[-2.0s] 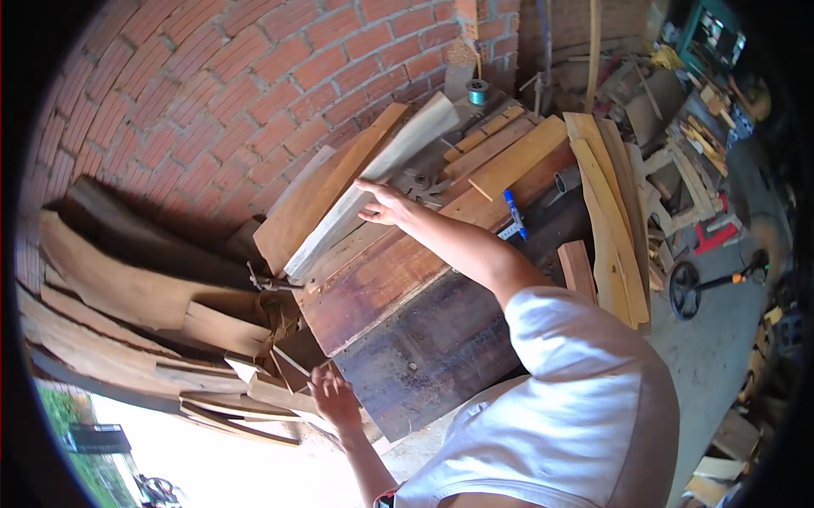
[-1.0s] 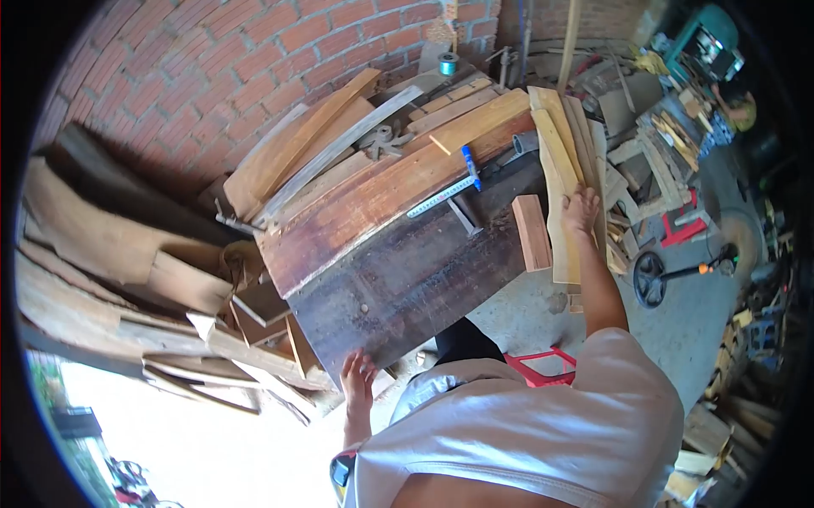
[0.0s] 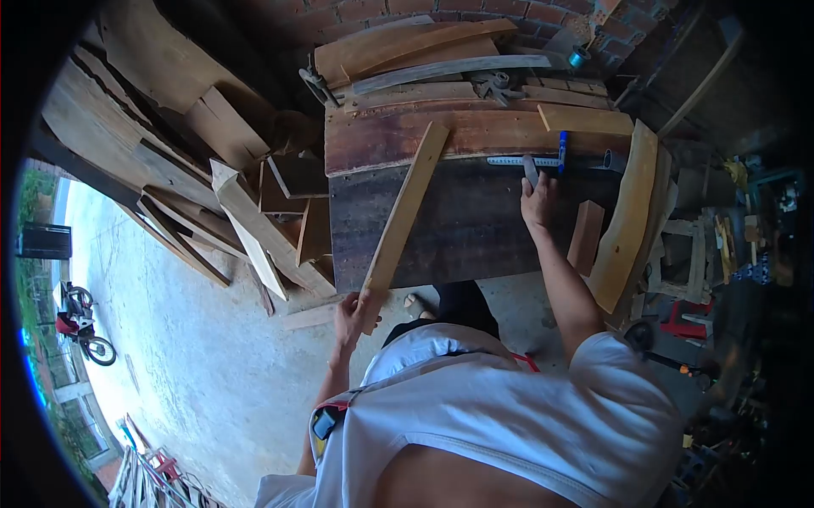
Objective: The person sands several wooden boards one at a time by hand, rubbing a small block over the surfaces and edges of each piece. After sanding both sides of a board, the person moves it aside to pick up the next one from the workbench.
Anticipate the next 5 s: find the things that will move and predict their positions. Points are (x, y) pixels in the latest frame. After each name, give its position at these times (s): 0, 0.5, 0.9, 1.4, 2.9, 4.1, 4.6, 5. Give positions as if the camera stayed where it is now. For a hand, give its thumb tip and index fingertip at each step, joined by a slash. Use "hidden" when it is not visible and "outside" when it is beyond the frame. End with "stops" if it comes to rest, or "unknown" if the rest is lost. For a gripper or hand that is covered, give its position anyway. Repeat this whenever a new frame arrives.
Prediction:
narrow yellow wooden board: (404, 218) (396, 220) (393, 228) (393, 228) (398, 219) (390, 235) (392, 235) (400, 239)
small grey sanding block: (530, 174) (392, 206) (425, 128) (427, 123) (430, 73) (373, 239) (382, 234) (438, 200)
left hand: (368, 292)/(371, 298) (359, 307)/(361, 309) (359, 310)/(365, 314) (359, 308)/(365, 311) (349, 308)/(362, 303) (342, 309)/(367, 299) (354, 304)/(381, 305) (356, 311)/(366, 301)
right hand: (522, 179)/(536, 173) (398, 217)/(391, 198) (426, 134)/(424, 121) (430, 126)/(426, 112) (423, 66)/(426, 66) (382, 246)/(374, 231) (392, 241)/(382, 224) (441, 209)/(439, 191)

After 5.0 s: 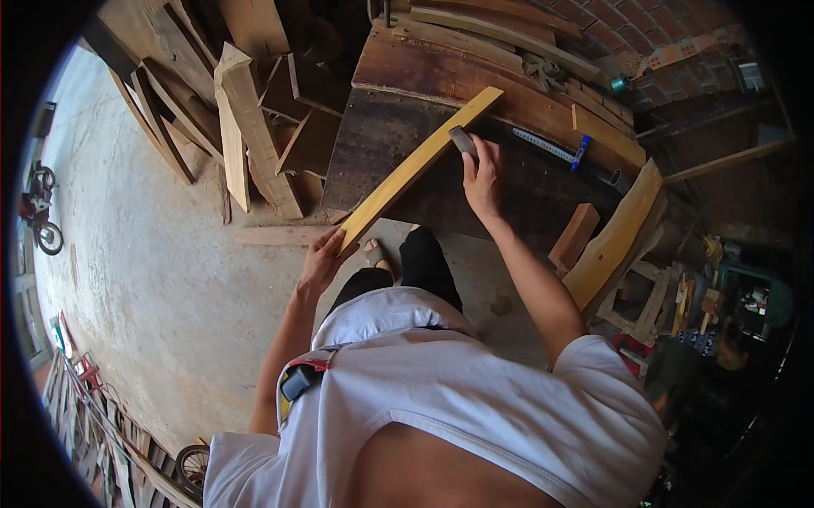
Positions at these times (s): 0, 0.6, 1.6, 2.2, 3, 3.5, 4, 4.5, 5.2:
narrow yellow wooden board: (417, 165) (425, 169) (427, 165) (428, 164) (424, 167) (427, 164) (420, 157) (421, 153) (423, 145)
small grey sanding block: (466, 144) (422, 158) (394, 184) (385, 202) (478, 112) (469, 104) (414, 165) (416, 162) (508, 69)
left hand: (338, 230)/(349, 224) (356, 243)/(362, 236) (356, 239)/(361, 232) (357, 240)/(362, 232) (335, 224)/(360, 227) (364, 240)/(357, 227) (353, 264)/(358, 244) (357, 255)/(365, 242) (363, 235)/(363, 223)
right hand: (465, 153)/(471, 135) (428, 172)/(424, 150) (401, 203)/(393, 181) (396, 219)/(383, 201) (473, 118)/(480, 100) (462, 116)/(469, 100) (403, 180)/(398, 163) (407, 181)/(403, 160) (498, 82)/(505, 70)

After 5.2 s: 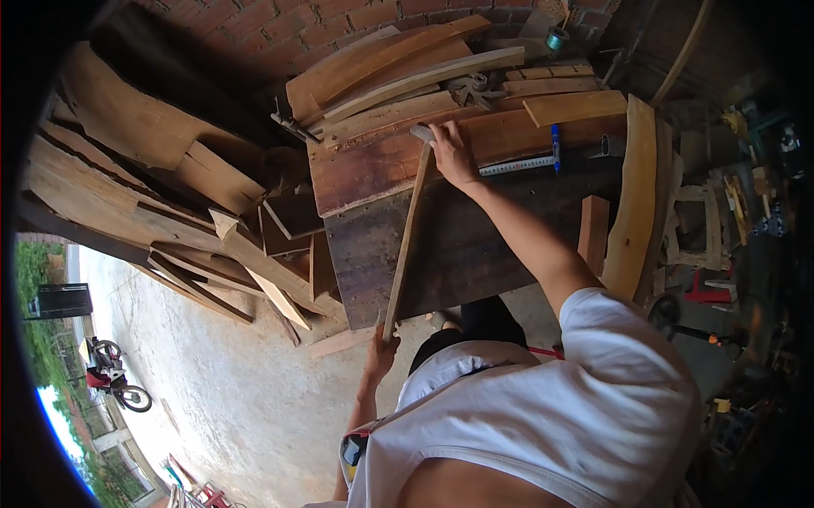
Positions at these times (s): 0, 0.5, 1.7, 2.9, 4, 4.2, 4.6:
narrow yellow wooden board: (407, 235) (411, 99) (407, 63) stops
wide wavy-edged yellow board: (635, 197) (635, 197) (544, 171) (405, 249) (405, 236) stops
small grey sanding block: (425, 135) (508, 200) (500, 212) (421, 167) (393, 153) (374, 279) (363, 260)
left hand: (396, 337)/(393, 326) (371, 195)/(348, 187) (467, 273)/(460, 244) (372, 359)/(374, 358) (376, 338)/(387, 338) (377, 338)/(388, 338) (350, 349)/(379, 328)
right hand: (432, 142)/(431, 127) (502, 221)/(508, 197) (525, 186)/(559, 172) (431, 176)/(420, 157) (403, 160)/(398, 145) (393, 267)/(374, 258) (379, 265)/(367, 251)

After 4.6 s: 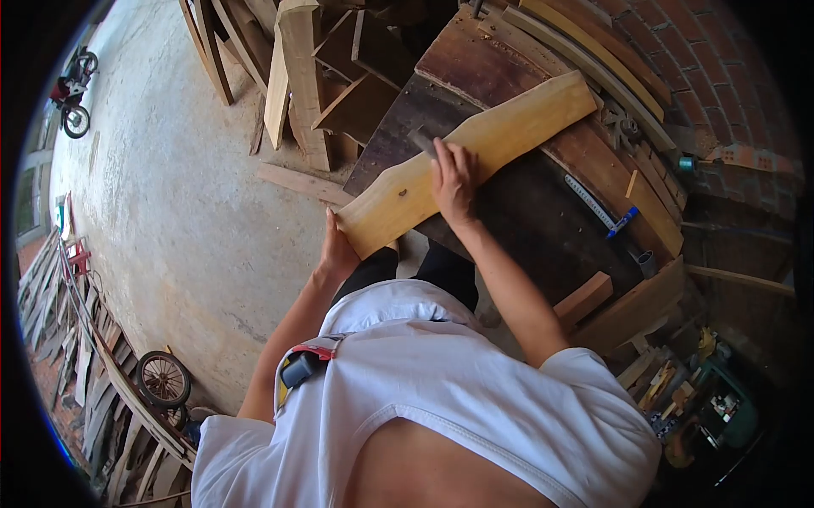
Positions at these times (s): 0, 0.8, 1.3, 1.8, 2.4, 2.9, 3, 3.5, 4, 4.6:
wide wavy-edged yellow board: (466, 155) (467, 154) (474, 153) (446, 167) (444, 172) (445, 166) (444, 166) (447, 162) (456, 159) (465, 153)
small grey sanding block: (426, 144) (435, 172) (565, 178) (529, 125) (536, 108) (446, 132) (498, 116) (477, 153) (492, 141) (561, 92)
left hand: (328, 207)/(366, 208) (331, 209)/(352, 214) (363, 261)/(377, 208) (341, 225)/(340, 209) (340, 226)/(348, 221) (319, 223)/(339, 224) (319, 226)/(342, 226) (316, 222)/(342, 219) (351, 227)/(302, 200) (364, 254)/(352, 196)
right hand: (434, 162)/(438, 140) (445, 193)/(447, 171) (557, 183)/(573, 179) (526, 133)/(539, 118) (533, 115)/(545, 100) (459, 147)/(459, 128) (506, 130)/(510, 112) (485, 168)/(489, 148) (494, 157)/(503, 138) (560, 104)/(569, 92)

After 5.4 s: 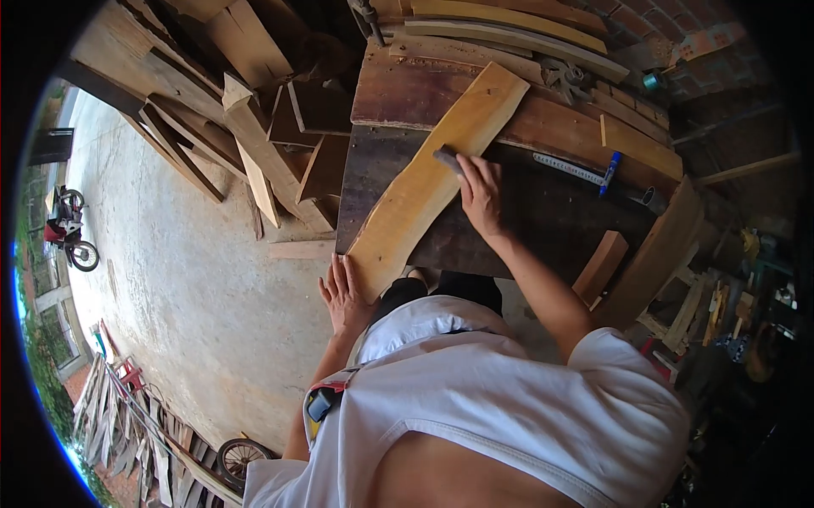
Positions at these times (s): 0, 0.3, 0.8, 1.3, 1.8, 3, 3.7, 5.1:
wide wavy-edged yellow board: (430, 175) (428, 182) (414, 168) (383, 172) (371, 185) (407, 199) (418, 181) (550, 14)
small grey sanding block: (450, 161) (479, 119) (378, 212) (392, 140) (368, 155) (371, 243) (389, 236) (522, 216)
left hand: (377, 298)/(343, 255) (373, 300)/(345, 257) (331, 295)/(337, 253) (316, 289)/(311, 273) (314, 288)/(310, 272) (342, 293)/(343, 280) (356, 294)/(325, 264) (452, 33)/outside
right hand: (462, 175)/(461, 155) (489, 132)/(489, 113) (400, 223)/(387, 203) (416, 147)/(401, 130) (397, 158)/(380, 142) (390, 251)/(378, 235) (409, 246)/(394, 228) (631, 266)/(657, 281)

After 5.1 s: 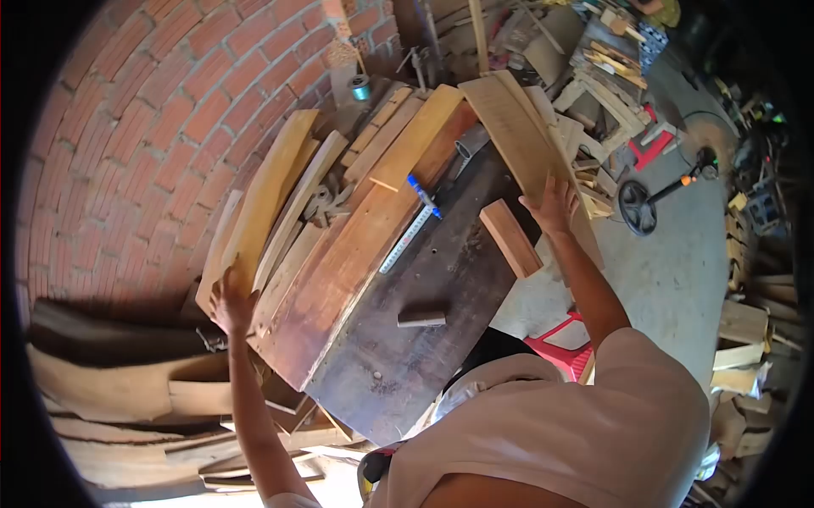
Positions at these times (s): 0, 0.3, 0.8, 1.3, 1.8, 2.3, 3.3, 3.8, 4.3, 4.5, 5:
wide wavy-edged yellow board: (261, 203) (266, 196) (255, 233) stops
wide straight brown board: (534, 165) (529, 159) (474, 197) (327, 396) (370, 408) (369, 381) (362, 362) (369, 384) (369, 392) stops
small grey sanding block: (421, 317) (421, 317) (421, 317) (421, 317) (412, 318) (336, 297) (375, 422) (384, 437) (371, 391) (412, 430) (427, 449)
left hand: (257, 294)/(229, 266) (261, 299)/(234, 268) (421, 337)/(384, 294) (403, 432)/(380, 409) (398, 440)/(398, 427) (413, 458)/(395, 465) (413, 454)/(417, 446) (401, 468)/(407, 444) (397, 460)/(403, 437) stops
right hand: (523, 198)/(549, 169) (523, 203)/(555, 167) (486, 209)/(485, 193) (379, 382)/(374, 336) (422, 326)/(408, 311) (345, 298)/(331, 288) (375, 401)/(360, 405) (395, 430)/(380, 433) (384, 390)/(369, 388) (424, 420)/(408, 428) (437, 439)/(420, 445)

